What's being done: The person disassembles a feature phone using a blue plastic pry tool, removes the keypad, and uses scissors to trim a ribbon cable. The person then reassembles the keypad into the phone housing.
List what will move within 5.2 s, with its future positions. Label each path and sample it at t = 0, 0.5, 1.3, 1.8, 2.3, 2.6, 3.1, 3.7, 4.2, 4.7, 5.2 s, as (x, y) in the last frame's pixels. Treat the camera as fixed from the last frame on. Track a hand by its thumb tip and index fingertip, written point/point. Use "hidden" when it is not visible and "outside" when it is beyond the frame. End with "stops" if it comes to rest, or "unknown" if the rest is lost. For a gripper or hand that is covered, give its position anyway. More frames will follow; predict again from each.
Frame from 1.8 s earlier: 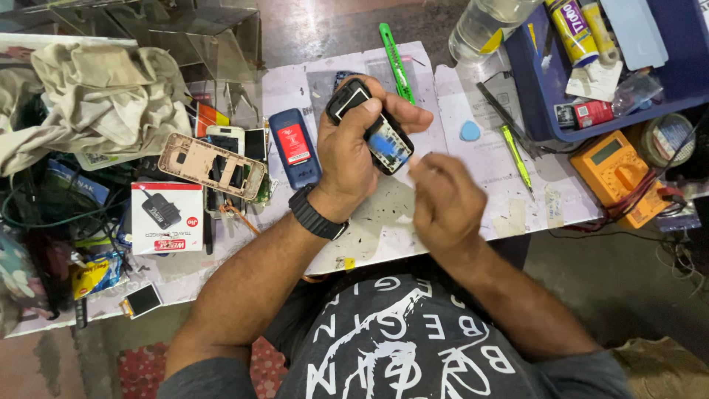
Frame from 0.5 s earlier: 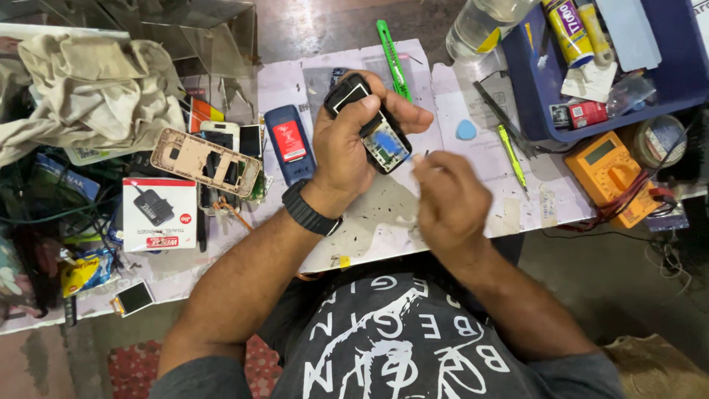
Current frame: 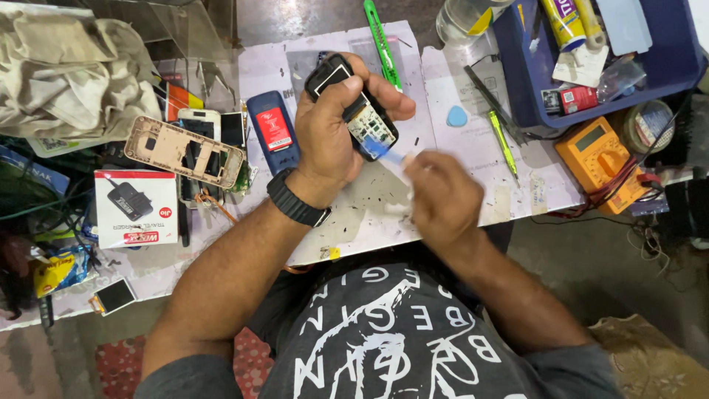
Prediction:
black feature phone with exposed circuit board: (352, 106) (354, 106) (348, 104) (346, 99) (351, 107) (356, 102) (418, 12) outside outside outside outside
blue toothbrush: (418, 175) (429, 176) (420, 184) (468, 169) (456, 171) (535, 89) outside outside (557, 10) (543, 8) (575, 34)
left hand: (354, 81)/(364, 72) (354, 79)/(366, 70) (350, 78)/(362, 72) (350, 74)/(359, 66) (356, 78)/(366, 74) (365, 74)/(375, 65) outside outside outside outside outside
right hand: (423, 176)/(411, 161) (430, 176)/(420, 166) (419, 180)/(410, 166) (462, 172)/(465, 162) (466, 164)/(449, 153) (545, 81)/(536, 63) outside outside outside outside (595, 1)/outside

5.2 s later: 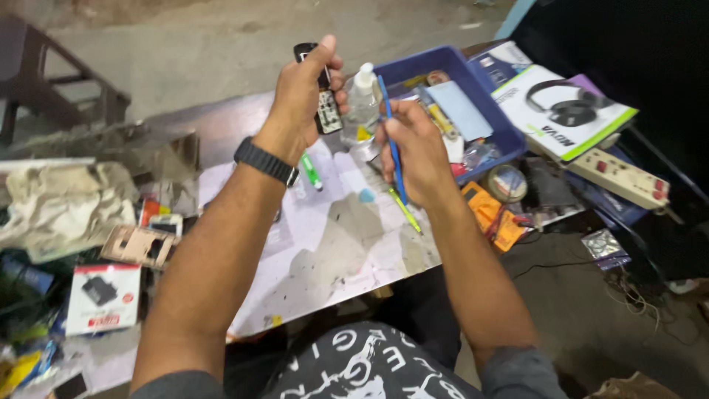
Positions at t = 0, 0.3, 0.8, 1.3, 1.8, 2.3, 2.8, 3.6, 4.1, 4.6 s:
black feature phone with exposed circuit board: (319, 89) (293, 181) (269, 193) (269, 193) (270, 194) stops
blue toothbrush: (392, 140) (366, 218) (326, 215) (318, 225) (320, 225) (326, 219) (326, 226) (334, 221) (337, 223) (342, 236)
left hand: (329, 40)/(336, 64) (270, 152)/(301, 156) (239, 170)/(284, 170) (230, 173)/(277, 172) (231, 173)/(279, 174) stops
right hand: (390, 122)/(383, 111) (358, 225)/(346, 204) (323, 221)/(302, 204) (318, 222)/(297, 204) (315, 227)/(294, 208) (320, 229)/(300, 211) (320, 227)/(302, 207) (328, 228)/(308, 210) (330, 231)/(309, 213) (338, 237)/(321, 222)

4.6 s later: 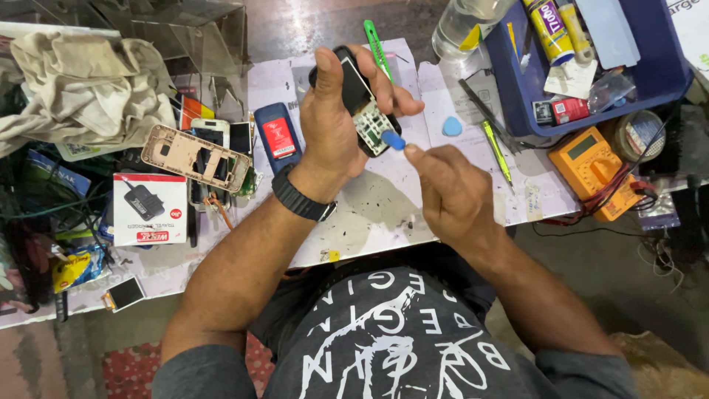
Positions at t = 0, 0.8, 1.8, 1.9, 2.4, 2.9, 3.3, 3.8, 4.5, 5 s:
blue toothbrush: (432, 167) (418, 168) (419, 177) (409, 181) (422, 182) (421, 165) (413, 163) (417, 145) (405, 162) (407, 166)
left hand: (312, 59)/(370, 72) (308, 59)/(370, 72) (314, 56)/(370, 71) (313, 55)/(369, 70) (315, 58)/(369, 71) (321, 57)/(376, 72) (327, 58)/(383, 73) (321, 61)/(377, 74) stops
right hand: (422, 166)/(412, 146) (409, 167)/(400, 147) (407, 176)/(390, 156) (407, 181)/(388, 162) (409, 185)/(392, 164) (421, 162)/(408, 140) (409, 153)/(397, 132) (404, 151)/(391, 127) stops

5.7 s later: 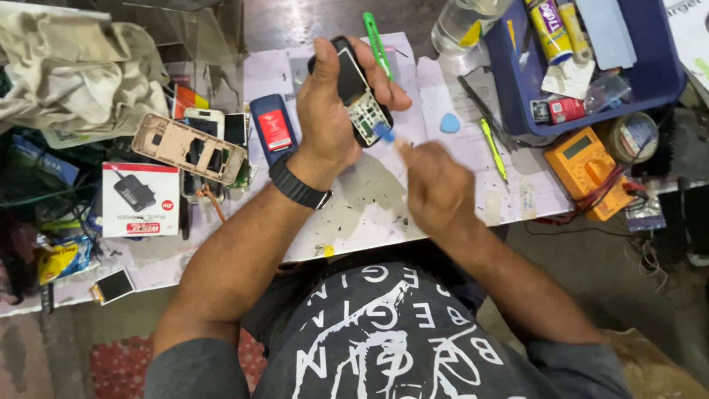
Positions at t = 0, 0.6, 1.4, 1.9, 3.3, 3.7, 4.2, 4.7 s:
black feature phone with exposed circuit board: (354, 91) (360, 93) (381, 111) (402, 137) (405, 155) stops
blue toothbrush: (419, 164) (426, 167) (478, 130) (467, 139) (482, 149) (473, 140) (494, 152) (490, 146)
left hand: (311, 46)/(369, 59) (313, 45)/(373, 63) (331, 54)/(414, 80) (384, 71)/(442, 110) (424, 159)/(445, 145) (429, 159)/(443, 148) (427, 157)/(441, 145) (421, 155)/(438, 146)
right hand: (413, 164)/(399, 141) (413, 163)/(402, 143) (455, 133)/(452, 112) (467, 136)/(445, 117) (473, 148)/(455, 126) (473, 151)/(457, 129) (475, 146)/(458, 124) (476, 149)/(461, 130)

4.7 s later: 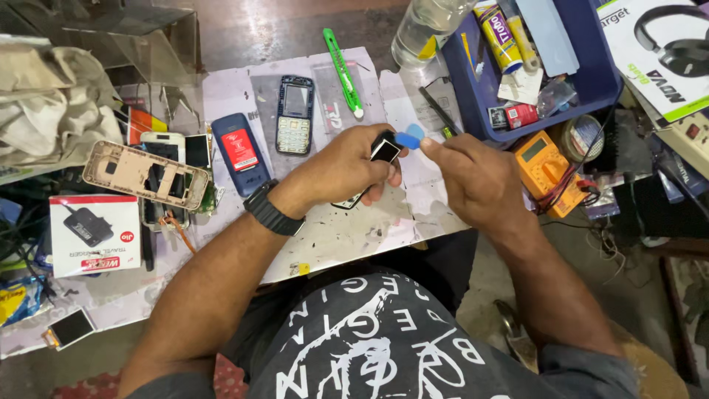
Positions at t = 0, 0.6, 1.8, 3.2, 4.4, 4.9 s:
black feature phone with exposed circuit board: (369, 170) (368, 162) (358, 170) (353, 172) (383, 158) (381, 146)
blue toothbrush: (453, 157) (459, 158) (429, 187) (389, 204) (419, 169) (459, 157)
left hand: (389, 169)/(405, 159) (394, 162)/(407, 152) (388, 149)/(390, 152) (353, 97)/(395, 151) (365, 106)/(402, 166) (365, 110)/(408, 140)
right hand: (440, 161)/(425, 144) (440, 158)/(429, 137) (415, 188)/(406, 180) (395, 208)/(370, 200) (420, 174)/(393, 157) (456, 158)/(452, 138)

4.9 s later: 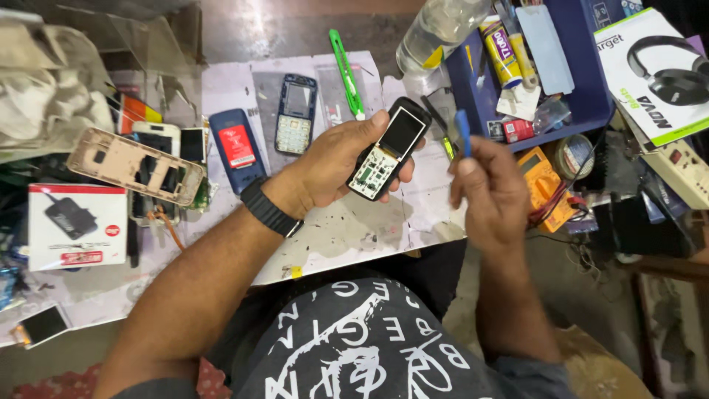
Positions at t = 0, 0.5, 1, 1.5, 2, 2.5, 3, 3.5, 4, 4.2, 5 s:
black feature phone with exposed circuit board: (390, 149) (357, 127) (348, 167) (361, 160) (364, 154) (363, 154) (366, 155) (369, 158) stops
blue toothbrush: (469, 164) (439, 199) (448, 193) (448, 193) (448, 193) (448, 193) (448, 193) (448, 193) (448, 193) (448, 193) (468, 181)
left hand: (378, 111)/(416, 144) (338, 84)/(384, 104) (336, 133)/(367, 147) (358, 159)/(384, 142) (359, 181)/(384, 134) (362, 181)/(382, 140) (358, 183)/(385, 140) (357, 186)/(388, 148) (369, 183)/(387, 140) (371, 184)/(387, 143) (367, 191)/(393, 147)
right hand: (463, 164)/(459, 144) (419, 198)/(412, 184) (373, 180)/(393, 135) (373, 169)/(384, 123) (372, 167)/(394, 127) (374, 164)/(397, 154) (378, 169)/(395, 166) (381, 177)/(394, 175) (377, 179)/(387, 175) (376, 176)/(386, 178) (451, 185)/(455, 165)

